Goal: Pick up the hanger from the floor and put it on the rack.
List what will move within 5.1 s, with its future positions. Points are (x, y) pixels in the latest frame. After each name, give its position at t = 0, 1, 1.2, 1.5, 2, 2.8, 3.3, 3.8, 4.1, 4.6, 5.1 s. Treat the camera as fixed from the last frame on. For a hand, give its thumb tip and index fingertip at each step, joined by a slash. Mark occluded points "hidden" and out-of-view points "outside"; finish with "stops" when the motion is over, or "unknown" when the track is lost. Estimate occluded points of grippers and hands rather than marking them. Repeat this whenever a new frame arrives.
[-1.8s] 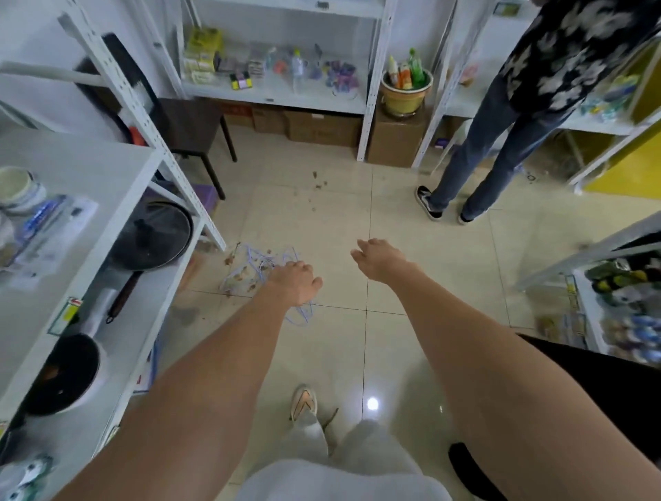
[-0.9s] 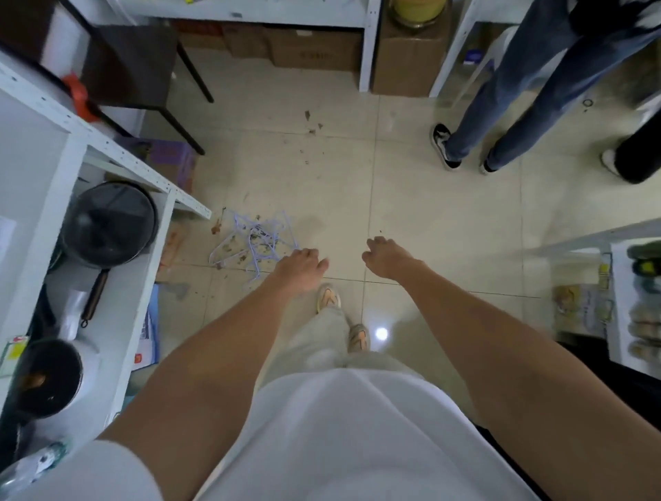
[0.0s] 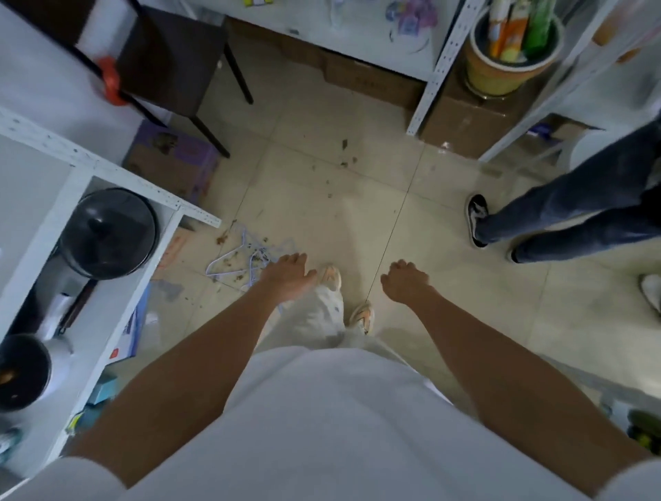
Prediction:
light purple clothes hanger: hidden hidden hidden (250, 281) (275, 286) (289, 281) (303, 296) (326, 294) (342, 274) (474, 198) (461, 76)
light purple clothes hanger: hidden hidden hidden (258, 293) (258, 293) (258, 293) (296, 287) (294, 280) (291, 296) (469, 273) (531, 121)
left hand: (311, 271)/(301, 255) (274, 198)/(272, 215) (265, 225)/(272, 243) (269, 243)/(278, 250) (276, 252)/(283, 251) (282, 291)/(275, 284) (306, 304)/(298, 298) (328, 294)/(314, 297) (361, 297)/(348, 303) (504, 202)/(502, 215) (467, 67)/(483, 67)
right hand: (388, 273)/(398, 266) (253, 166)/(256, 166) (245, 193)/(249, 191) (246, 225)/(250, 220) (247, 255)/(248, 258) (287, 267)/(288, 263) (293, 282)/(292, 277) (302, 289)/(302, 286) (303, 311)/(298, 301) (499, 282)/(487, 267) (532, 106)/(524, 112)

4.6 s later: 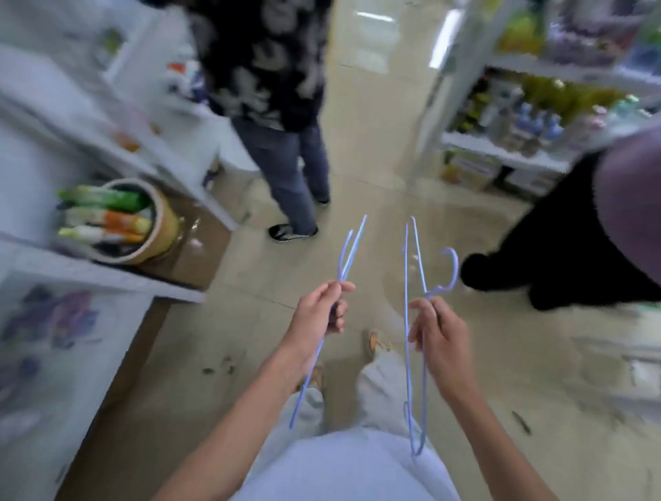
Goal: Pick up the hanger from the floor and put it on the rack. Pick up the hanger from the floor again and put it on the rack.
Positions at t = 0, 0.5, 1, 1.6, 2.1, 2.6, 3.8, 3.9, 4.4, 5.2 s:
light purple clothes hanger: (328, 310) (203, 339) outside outside outside outside hidden hidden hidden hidden
light purple clothes hanger: (416, 331) (275, 290) outside outside outside outside hidden hidden hidden hidden
left hand: (337, 288)/(352, 292) (194, 334)/(199, 320) outside outside outside outside outside outside (353, 441)/(356, 439) (368, 451)/(371, 448)
right hand: (423, 304)/(408, 312) (248, 271)/(254, 279) (2, 395)/outside outside outside outside outside outside (319, 488)/(314, 481) (326, 499)/(326, 486)

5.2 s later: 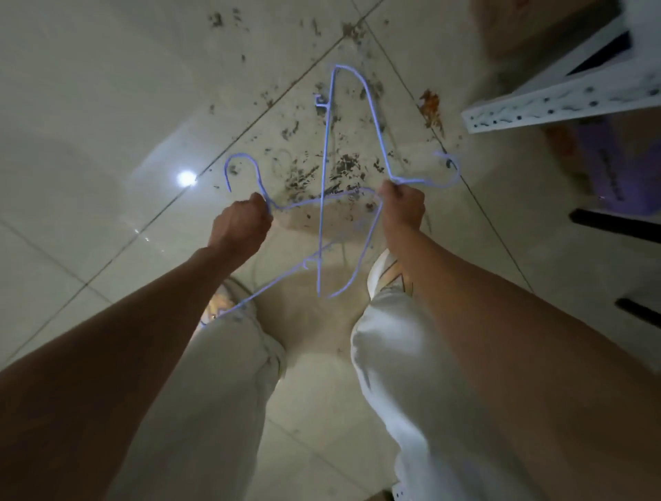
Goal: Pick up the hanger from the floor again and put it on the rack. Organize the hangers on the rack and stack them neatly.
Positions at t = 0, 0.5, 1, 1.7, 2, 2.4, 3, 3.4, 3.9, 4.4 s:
light purple clothes hanger: (353, 184) outside hidden hidden hidden outside outside outside outside outside

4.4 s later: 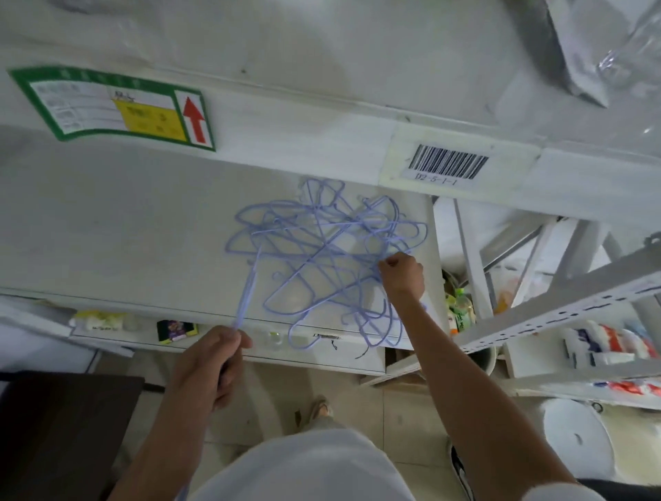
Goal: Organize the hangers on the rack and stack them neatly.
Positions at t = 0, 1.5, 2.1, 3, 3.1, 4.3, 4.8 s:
light purple clothes hanger: hidden hidden hidden hidden hidden (393, 226) (353, 223)
light purple clothes hanger: (229, 346) (195, 395) (205, 343) (259, 312) (256, 307) (218, 343) (172, 313)
light purple clothes hanger: (377, 263) (236, 379) (230, 333) (265, 310) (263, 305) (224, 345) (185, 312)
left hand: (232, 335)/(250, 351) (204, 322)/(237, 304) (200, 290)/(244, 295) (264, 282)/(283, 292) (259, 280)/(280, 286) (217, 304)/(245, 301) (154, 284)/(191, 279)
right hand: (384, 267)/(383, 273) (224, 397)/(195, 425) (227, 374)/(210, 406) (273, 392)/(279, 424) (273, 403)/(269, 430) (400, 243)/(388, 239) (336, 228)/(343, 235)

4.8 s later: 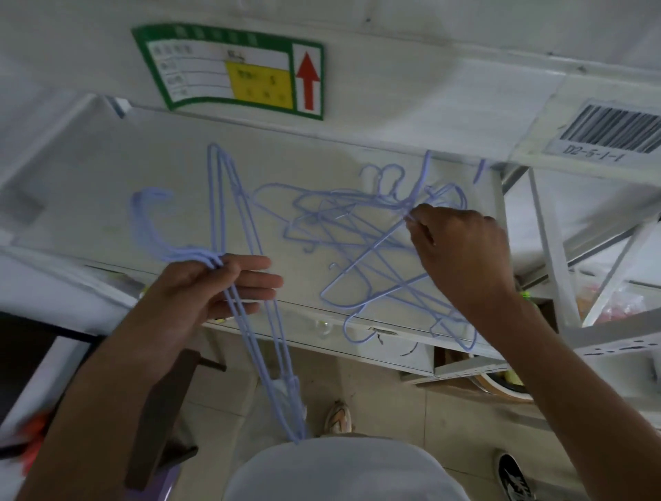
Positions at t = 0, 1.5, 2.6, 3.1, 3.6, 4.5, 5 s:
light purple clothes hanger: (434, 212) (347, 315) (330, 321) (315, 328) (309, 324) (311, 347) (312, 345)
light purple clothes hanger: hidden hidden hidden (453, 259) (429, 279) (431, 298) (442, 295)
light purple clothes hanger: (248, 294) (337, 315) (321, 319) (306, 327) (300, 323) (301, 346) (303, 345)
light purple clothes hanger: (255, 294) (342, 315) (326, 320) (310, 327) (304, 323) (306, 346) (308, 345)
left hand: (233, 265)/(265, 262) (351, 274)/(371, 288) (333, 273)/(358, 280) (316, 280)/(341, 289) (312, 275)/(339, 277) (306, 289)/(333, 289) (309, 290)/(338, 289)
right hand: (414, 217)/(420, 225) (345, 345)/(340, 374) (471, 275)/(463, 277) (449, 251)/(447, 247) (414, 275)/(405, 260) (448, 268)/(437, 278) (449, 277)/(440, 265)

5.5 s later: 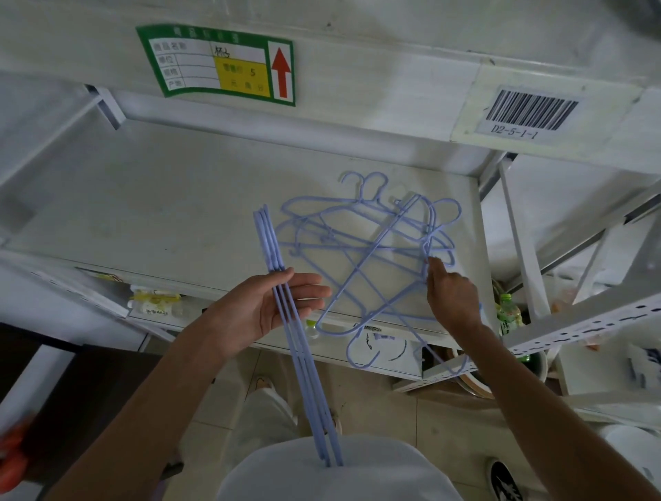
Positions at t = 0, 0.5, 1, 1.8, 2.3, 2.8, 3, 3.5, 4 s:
light purple clothes hanger: (299, 331) (296, 328) (288, 306) (274, 297) (263, 297) (278, 306) (275, 305) (243, 298) (265, 316)
light purple clothes hanger: (429, 289) (436, 255) (437, 259) (418, 246) (405, 270) (303, 279) (286, 299) (251, 298) (273, 318)
light purple clothes hanger: (291, 331) (288, 328) (282, 306) (269, 300) (259, 300) (271, 310) (269, 309) (236, 298) (255, 313)
light purple clothes hanger: (295, 331) (293, 328) (285, 306) (271, 298) (261, 298) (274, 308) (272, 307) (240, 298) (260, 315)
left hand: (293, 269)/(322, 278) (294, 274)/(321, 282) (318, 267)/(332, 274) (310, 276)/(321, 283) (293, 285)/(312, 284) (283, 286)/(302, 278) (281, 287)/(296, 272) (255, 253)/(283, 251) (268, 305)/(297, 303)
right hand: (435, 273)/(436, 261) (436, 230)/(431, 215) (434, 232)/(435, 226) (426, 221)/(419, 221) (399, 239)/(394, 244) (323, 286)/(317, 287) (298, 295)/(288, 288) (245, 359)/(231, 383) (414, 311)/(402, 325)

